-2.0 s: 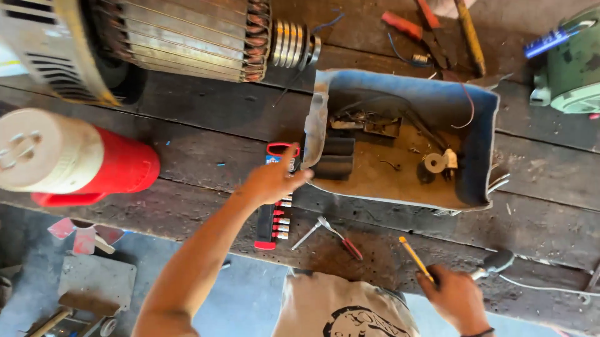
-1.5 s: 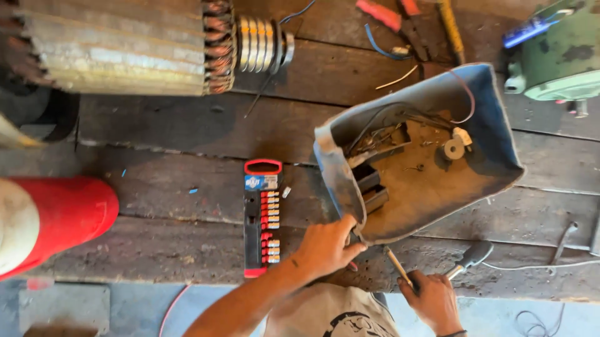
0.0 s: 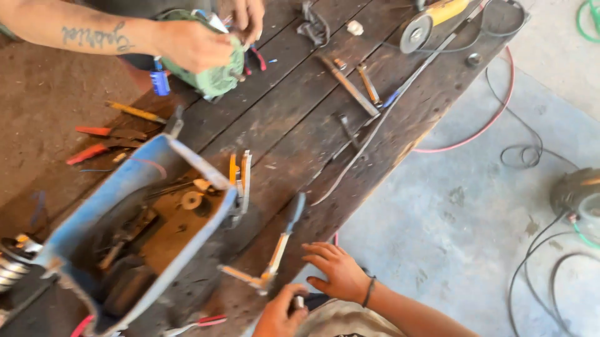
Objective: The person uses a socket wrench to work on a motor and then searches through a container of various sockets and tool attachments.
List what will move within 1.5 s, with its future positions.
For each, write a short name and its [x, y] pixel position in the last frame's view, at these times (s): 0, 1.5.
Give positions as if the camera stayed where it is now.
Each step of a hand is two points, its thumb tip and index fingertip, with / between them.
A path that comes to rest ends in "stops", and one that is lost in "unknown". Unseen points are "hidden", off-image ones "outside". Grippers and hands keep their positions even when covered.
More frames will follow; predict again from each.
left hand: [303, 313]/[307, 292] [562, 48]/[557, 49]
right hand: [308, 279]/[303, 259] [552, 165]/[545, 171]

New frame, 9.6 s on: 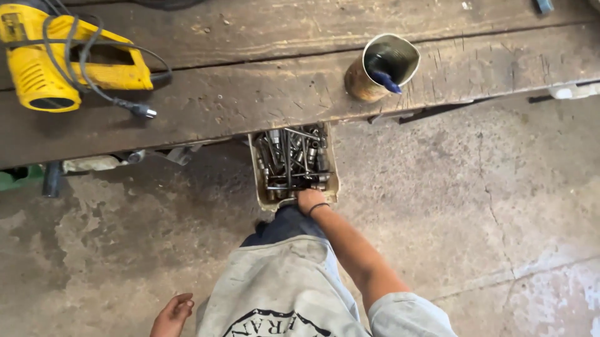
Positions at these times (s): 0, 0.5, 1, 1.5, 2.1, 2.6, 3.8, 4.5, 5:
grooved chrome socket: hidden hidden hidden hidden hidden hidden [301, 240] [301, 218] hidden
left hand: [191, 296]/[192, 297] [196, 292]/[196, 293] [210, 315]/[215, 315] [217, 294]/[221, 294] [212, 301]/[215, 300] [206, 300]/[207, 300] [300, 257]/[289, 238] [289, 250]/[286, 232] [215, 287]/[211, 285]
right hand: [298, 197]/[297, 199] [294, 200]/[296, 195] [310, 187]/[307, 174] [287, 172]/[294, 164] [314, 161]/[318, 158] [317, 150]/[318, 151] [313, 243]/[304, 228] [298, 202]/[302, 207] [316, 157]/[319, 156]

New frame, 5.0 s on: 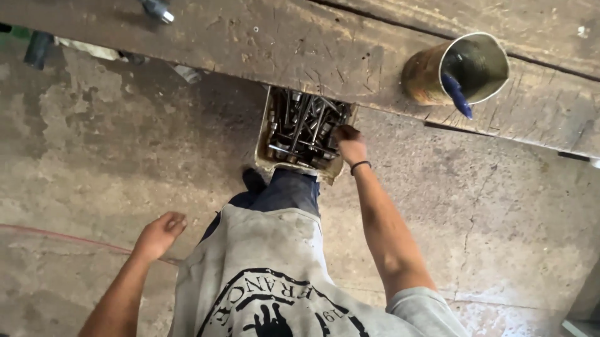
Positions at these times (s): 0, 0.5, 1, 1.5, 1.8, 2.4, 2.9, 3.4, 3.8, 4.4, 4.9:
left hand: [185, 221]/[182, 216] [206, 225]/[208, 217] [208, 219]/[209, 212] [186, 231]/[186, 224] [190, 228]/[192, 219] [193, 225]/[195, 217] [191, 225]/[193, 218] [198, 228]/[200, 222] [200, 230]/[201, 223] [198, 229]/[201, 222] [191, 236]/[193, 229]
right hand: [335, 129]/[338, 129] [268, 149]/[271, 144] [349, 149]/[348, 147] [278, 147]/[286, 129] [313, 143]/[314, 135] [324, 133]/[319, 123] [313, 157]/[318, 148] [326, 126]/[334, 136] [301, 160]/[306, 155] [303, 125]/[305, 122] [308, 124]/[313, 125]

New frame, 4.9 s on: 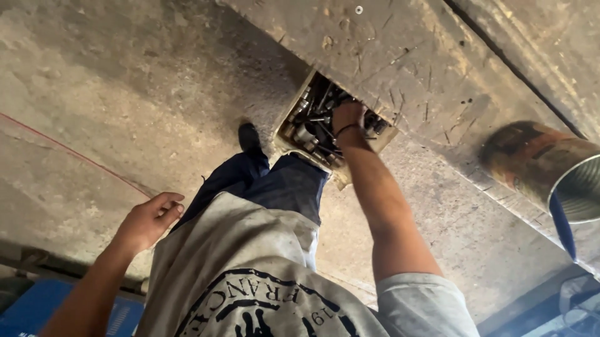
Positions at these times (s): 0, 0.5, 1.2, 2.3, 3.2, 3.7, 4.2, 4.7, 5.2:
smooth chrome socket: hidden hidden [338, 158] [336, 208] hidden hidden hidden hidden hidden
short chrome socket: hidden hidden hidden hidden hidden hidden [352, 145] [324, 181] [317, 179]
left hand: [180, 208]/[182, 198] [188, 205]/[190, 196] [279, 187]/[284, 161] [330, 226]/[328, 205] [272, 207]/[278, 186] [272, 209]/[277, 191] [303, 188]/[310, 160] [325, 189]/[331, 162] [317, 189]/[317, 173]
right hand: [339, 113]/[342, 115] [341, 115]/[342, 120] [349, 156]/[343, 149] [355, 217]/[338, 191] [362, 113]/[366, 108] [359, 108]/[362, 105] [356, 150]/[355, 147] [329, 190]/[333, 170] [353, 133]/[359, 131]

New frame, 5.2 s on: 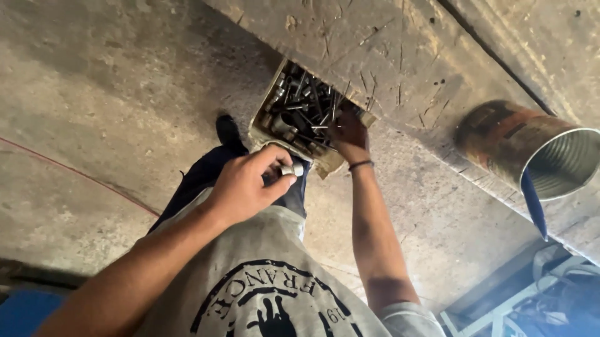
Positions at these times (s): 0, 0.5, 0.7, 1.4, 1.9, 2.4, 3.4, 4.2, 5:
off-white plastic tub of sockets: [307, 112] [307, 112] [307, 112] [320, 118] [316, 114] [323, 97] [317, 105] stops
short chrome socket: [292, 170] [281, 177] [274, 174] hidden hidden hidden hidden hidden hidden
left hand: [291, 181]/[290, 164] [281, 184]/[286, 170] [274, 183]/[278, 167] [270, 147]/[271, 139] [266, 144]/[266, 138] [253, 126]/[262, 132] [262, 143]/[260, 140] [265, 142]/[257, 141] [266, 139]/[260, 135]
right hand: [330, 121]/[336, 118] [345, 91]/[342, 98] [340, 95]/[341, 102] [312, 158]/[314, 159] [302, 155]/[307, 148] [298, 146]/[301, 141] [300, 139]/[321, 129] [297, 125]/[295, 104] [275, 92]/[278, 93]

